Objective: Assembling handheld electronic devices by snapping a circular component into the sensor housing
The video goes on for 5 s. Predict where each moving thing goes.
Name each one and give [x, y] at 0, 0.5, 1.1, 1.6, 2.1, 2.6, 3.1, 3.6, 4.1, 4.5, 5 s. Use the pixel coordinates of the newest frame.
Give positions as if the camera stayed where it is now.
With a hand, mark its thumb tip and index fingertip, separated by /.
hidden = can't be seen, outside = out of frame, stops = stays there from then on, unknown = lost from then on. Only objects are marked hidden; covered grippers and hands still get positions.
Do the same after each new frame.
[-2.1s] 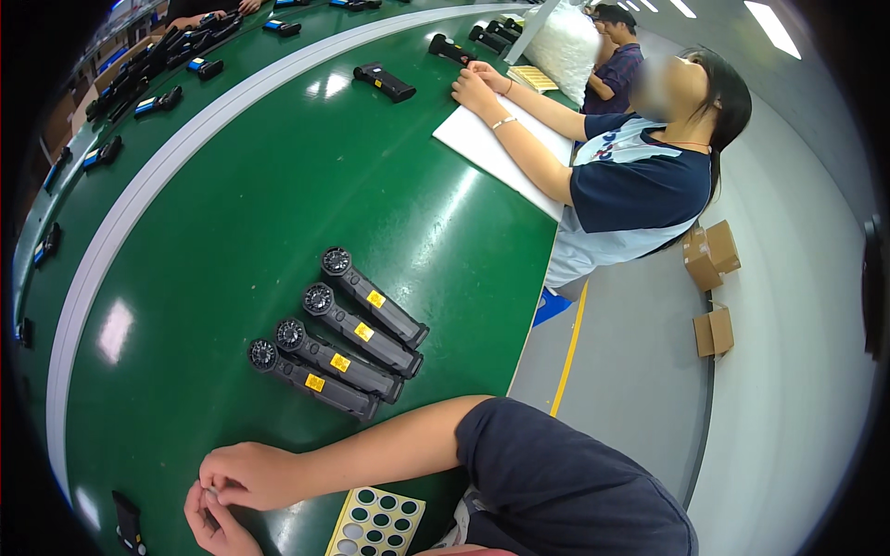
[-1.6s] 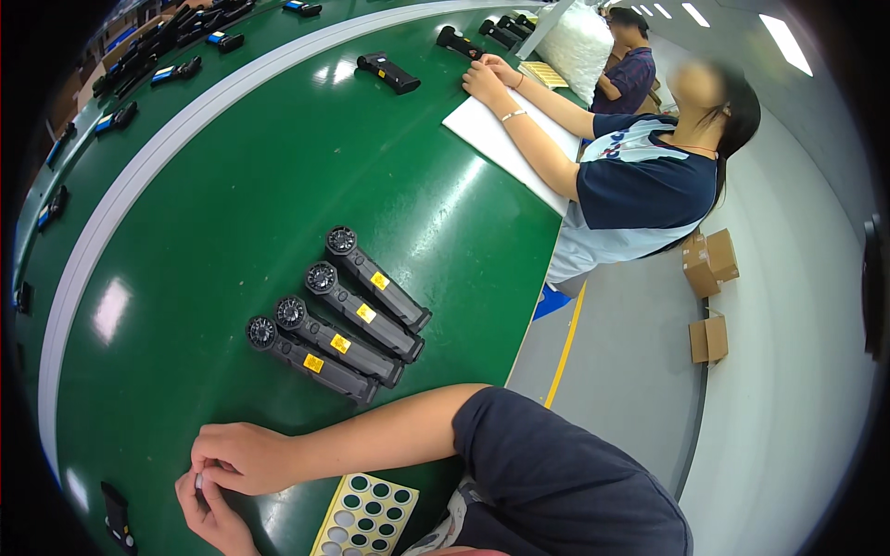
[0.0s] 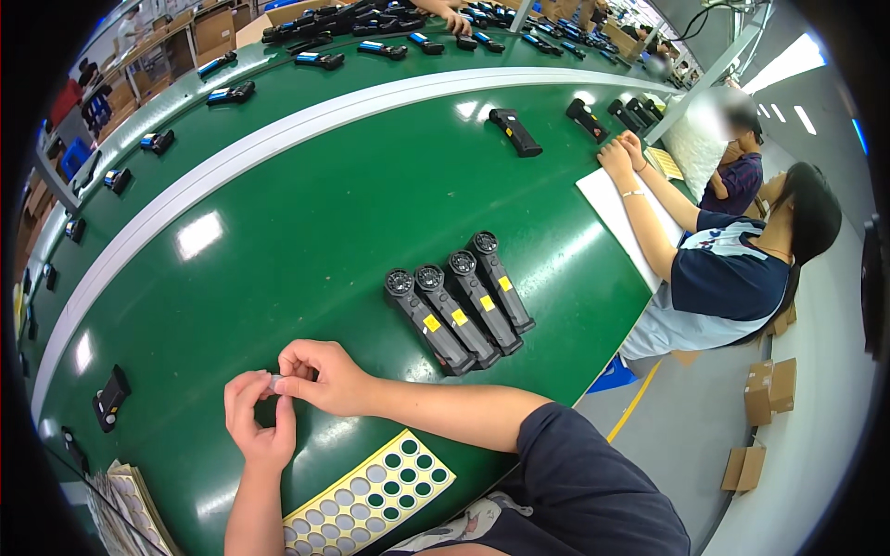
grey round pad: [275, 381] [286, 391] [308, 391] [311, 391] [277, 372] [293, 377] [296, 375] [306, 371] [297, 375] [290, 378] [286, 373]
left hand: [275, 397]/[262, 378] [293, 401]/[276, 379] [312, 401]/[299, 378] [313, 400]/[303, 377] [275, 381]/[275, 368] [296, 393]/[280, 362] [308, 380]/[293, 355] [308, 385]/[288, 361] [287, 393]/[272, 371] [294, 388]/[279, 359] [291, 388]/[277, 358]
right hand: [278, 388]/[288, 378] [286, 367]/[283, 357] [294, 363]/[288, 357] [295, 365]/[289, 358] [287, 370]/[279, 357] [294, 373]/[290, 364] [304, 362]/[304, 347] [307, 358]/[307, 353] [282, 368]/[281, 358] [289, 366]/[293, 363] [287, 367]/[292, 362]

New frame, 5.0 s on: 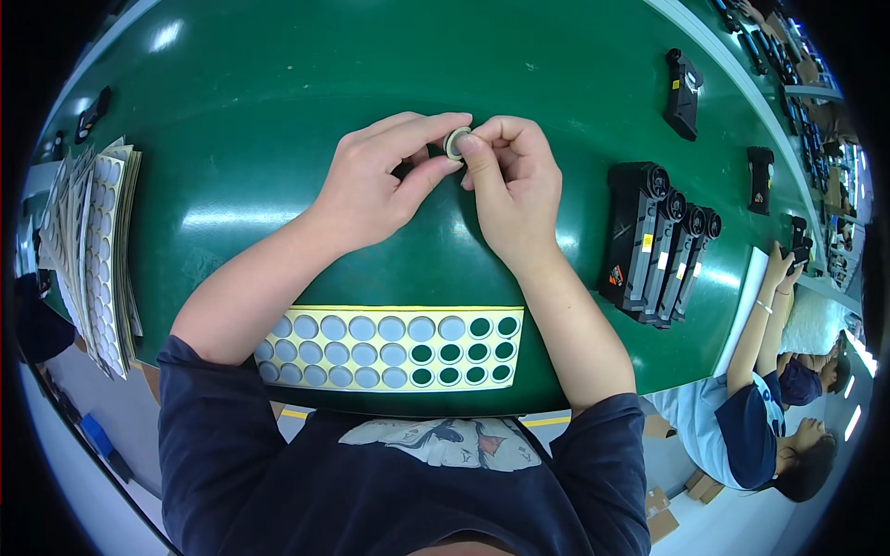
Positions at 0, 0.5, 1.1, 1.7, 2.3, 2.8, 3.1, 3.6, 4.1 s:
grey round pad: [456, 143] [455, 147] [453, 151] [448, 154] [447, 149] [444, 151] [429, 141] [435, 135] [438, 137]
left hand: [444, 164]/[465, 118] [442, 163]/[458, 123] [437, 167]/[448, 131] [439, 173]/[458, 134] [442, 168]/[457, 130] [434, 162]/[457, 126] [419, 145]/[440, 124] [423, 136]/[440, 93] [425, 142]/[426, 128]
right hand: [466, 138]/[475, 137] [467, 143]/[476, 141] [468, 143]/[475, 140] [461, 148]/[470, 150] [458, 144]/[469, 145] [462, 140]/[469, 138] [449, 147]/[461, 147] [440, 148]/[450, 140] [452, 144]/[452, 142]

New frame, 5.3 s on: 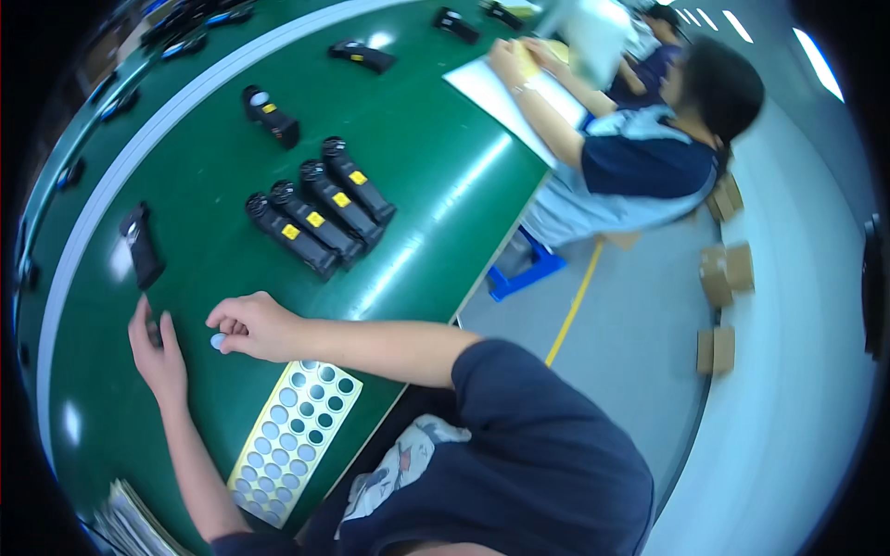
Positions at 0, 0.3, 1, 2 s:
grey round pad: [218, 341] [217, 345] [186, 392] [178, 363]
black handheld device: [142, 246] [127, 234] [175, 456] [196, 420]
left hand: [158, 310]/[139, 292] [152, 234]/[113, 242] [214, 389]/[138, 382] [216, 378]/[168, 367]
right hand: [217, 339]/[213, 320] [224, 350]/[222, 340] [190, 395]/[187, 373] [334, 441]/[310, 444]

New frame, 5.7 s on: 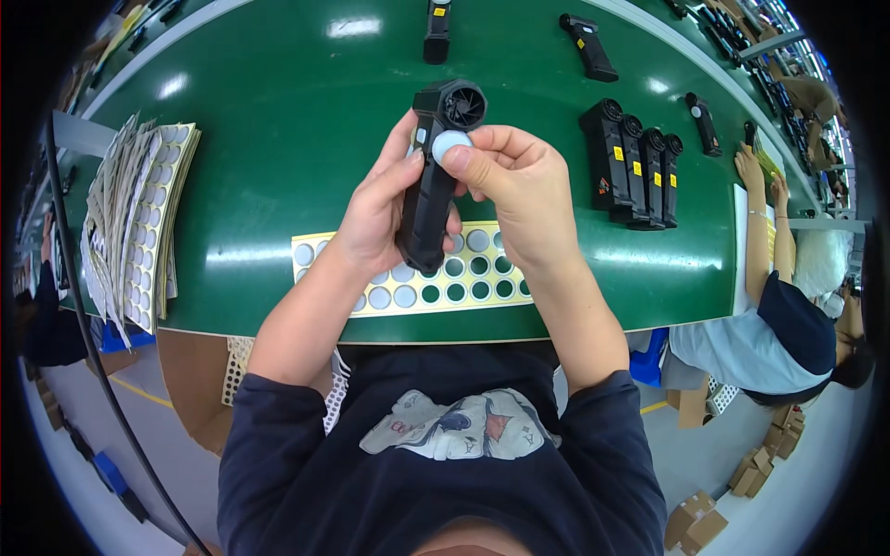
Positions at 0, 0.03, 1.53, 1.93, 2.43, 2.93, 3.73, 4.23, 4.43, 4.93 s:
black handheld device: [432, 178] [433, 176] [147, 57] stops
black handheld device: [590, 47] [590, 47] [590, 47] [590, 47] [505, 13] [484, 6] [501, 122] [503, 139] [471, 98] [507, 114]
grey round pad: hidden hidden hidden hidden hidden hidden [520, 143] [481, 117] [431, 79] hidden
left hand: [410, 152]/[418, 113] [410, 151]/[417, 112] [411, 144]/[420, 126] [404, 122]/[411, 110] [495, 32]/[450, 12] [473, 8]/[468, 9] [490, 155]/[460, 58] [485, 168]/[471, 66] [463, 141]/[441, 68] [456, 106]/[460, 75]
right hand: [446, 153]/[459, 142] [445, 150]/[462, 141] [465, 259]/[462, 240] [469, 260]/[472, 242] [468, 221]/[484, 215] [466, 211]/[482, 207] [522, 149]/[530, 140] [479, 112]/[507, 126] [461, 193]/[481, 194] [440, 260]/[439, 240]

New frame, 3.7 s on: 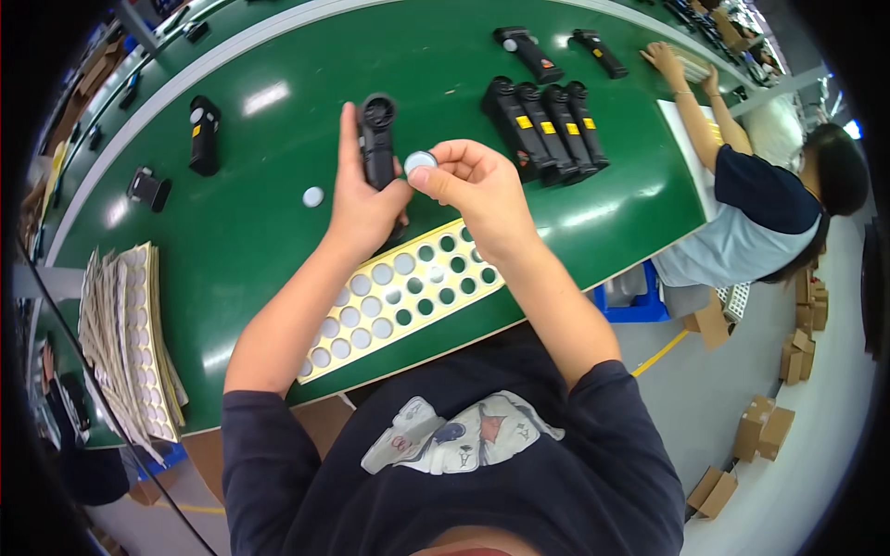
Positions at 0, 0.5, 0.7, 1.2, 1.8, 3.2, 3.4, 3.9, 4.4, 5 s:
black handheld device: [378, 164] [381, 179] [354, 151] [398, 146] [370, 180] [175, 146] stops
grey round pad: [420, 165] [382, 157] [332, 140] hidden hidden hidden hidden hidden hidden hidden
grey round pad: [313, 196] [313, 196] [313, 196] [313, 196] [313, 196] hidden hidden [325, 213] [397, 194] [429, 204]
left hand: [406, 185]/[349, 110] [405, 198]/[360, 114] [377, 182]/[339, 125] [362, 154]/[358, 124] [369, 154]/[385, 131] [336, 163]/[332, 136] [333, 165]/[323, 155] [301, 222]/[307, 204] [387, 200]/[381, 192] [415, 209]/[418, 199]
right hand: [422, 171]/[429, 159] [378, 153]/[407, 154] [392, 228]/[409, 222] [403, 291]/[395, 275] [429, 162]/[438, 158] [384, 263]/[396, 254] [379, 280]/[388, 266] [382, 281]/[391, 265] [396, 251]/[403, 237] [416, 218]/[424, 200]

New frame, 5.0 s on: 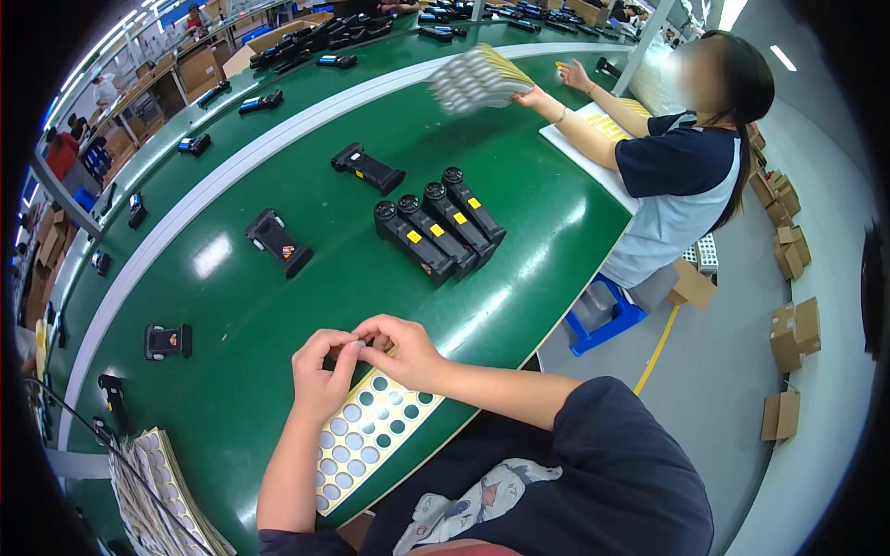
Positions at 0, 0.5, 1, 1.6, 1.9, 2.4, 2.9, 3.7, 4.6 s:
right hand: [359, 353]/[359, 335] [357, 352]/[360, 340] [357, 352]/[365, 336] [355, 354]/[369, 350] [355, 353]/[370, 350] [363, 342]/[365, 334] [361, 342]/[367, 337] [353, 341]/[361, 338] [366, 340]/[371, 334]

